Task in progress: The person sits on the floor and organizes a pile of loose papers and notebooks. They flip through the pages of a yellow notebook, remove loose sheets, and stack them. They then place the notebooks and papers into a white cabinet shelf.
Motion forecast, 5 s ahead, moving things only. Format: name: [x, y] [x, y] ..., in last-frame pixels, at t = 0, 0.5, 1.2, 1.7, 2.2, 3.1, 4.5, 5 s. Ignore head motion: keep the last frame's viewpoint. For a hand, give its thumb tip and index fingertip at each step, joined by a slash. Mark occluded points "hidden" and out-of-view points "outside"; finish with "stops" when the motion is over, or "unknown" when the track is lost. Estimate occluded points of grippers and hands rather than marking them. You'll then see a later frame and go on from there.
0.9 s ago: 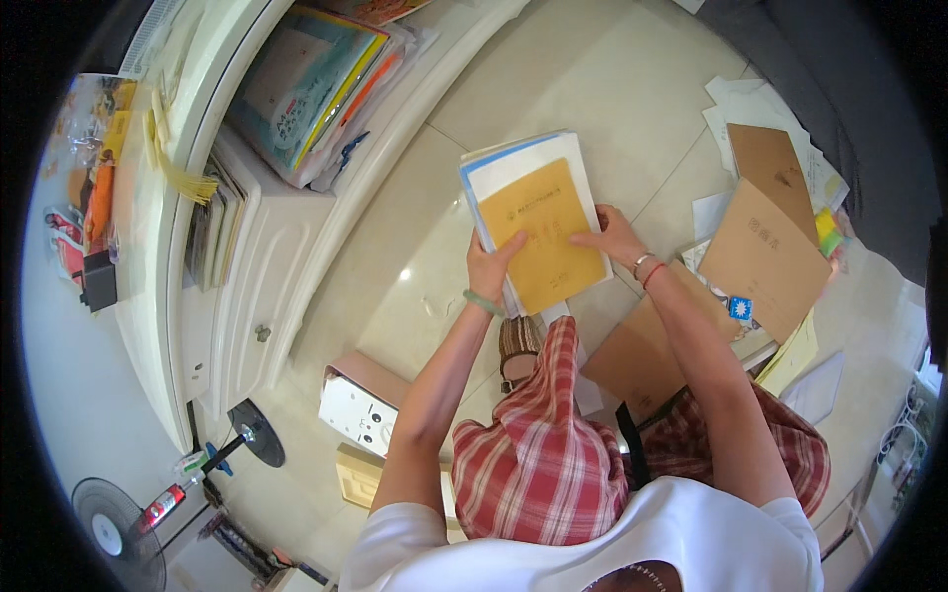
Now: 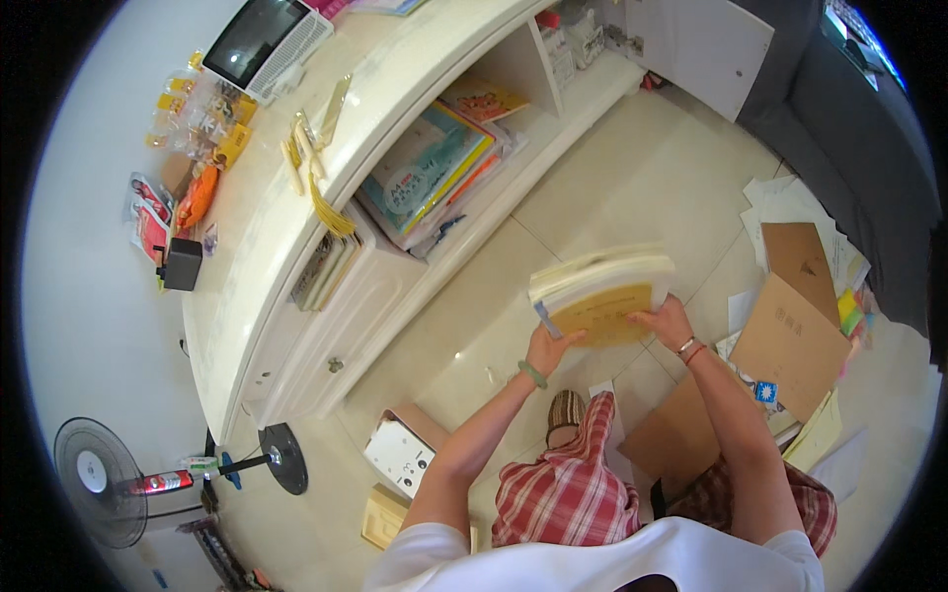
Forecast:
stack of notebooks with yellow cover on top: [601, 300] [604, 278] [567, 183] outside outside outside hidden outside
gold bookmark with yellow tassel: [305, 145] [305, 145] [305, 145] [305, 145] [305, 145] [305, 145] [305, 145] [314, 121]
left hand: [576, 332]/[569, 312] [578, 313]/[572, 298] [544, 254]/[534, 219] outside outside [425, 12]/outside [326, 163]/[301, 144] [346, 137]/[337, 128]
right hand: [628, 316]/[632, 297] [642, 285]/[643, 261] [662, 157]/[634, 145] outside outside outside [608, 321]/[606, 330] [630, 326]/[627, 333]

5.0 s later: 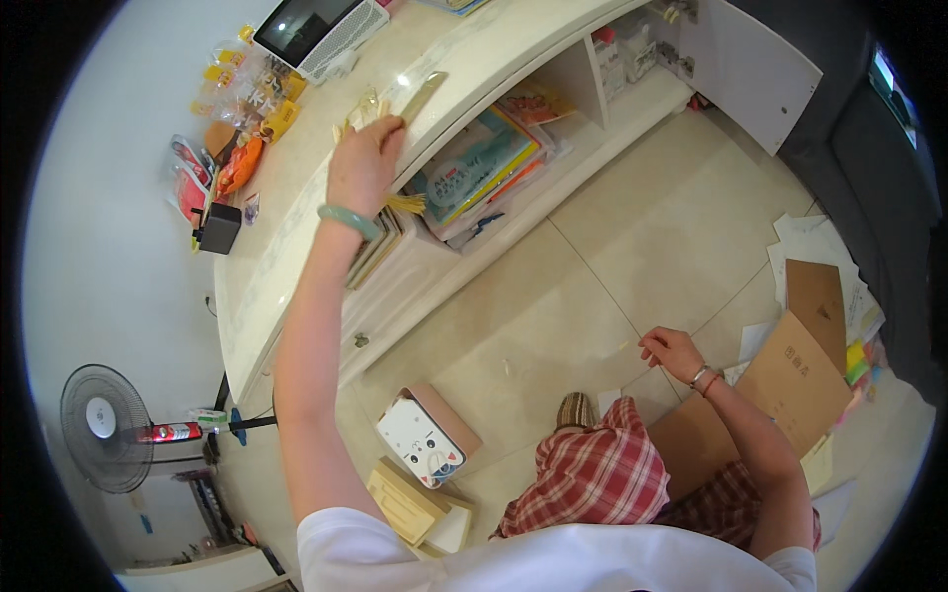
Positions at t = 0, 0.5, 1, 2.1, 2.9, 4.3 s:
gold bookmark with yellow tassel: [367, 112] [375, 120] [388, 116] [517, 165] [527, 306] [350, 359]
flat gold ruler-like strip: [421, 98] [425, 119] [426, 156] [564, 191] [553, 307] [377, 359]
white drawer with metal knob: [363, 339] [363, 339] [363, 339] [363, 339] [366, 333] [395, 396]
left hand: [399, 134]/[391, 123] [398, 163]/[398, 143] [414, 175]/[412, 149] [305, 145]/[314, 123] [375, 333]/[358, 327] [393, 402]/[405, 402]
right hand: [644, 341]/[640, 347] [641, 323]/[637, 326] [444, 142]/[423, 169] [524, 220]/[517, 216] [554, 318]/[557, 324] [383, 336]/[378, 324]

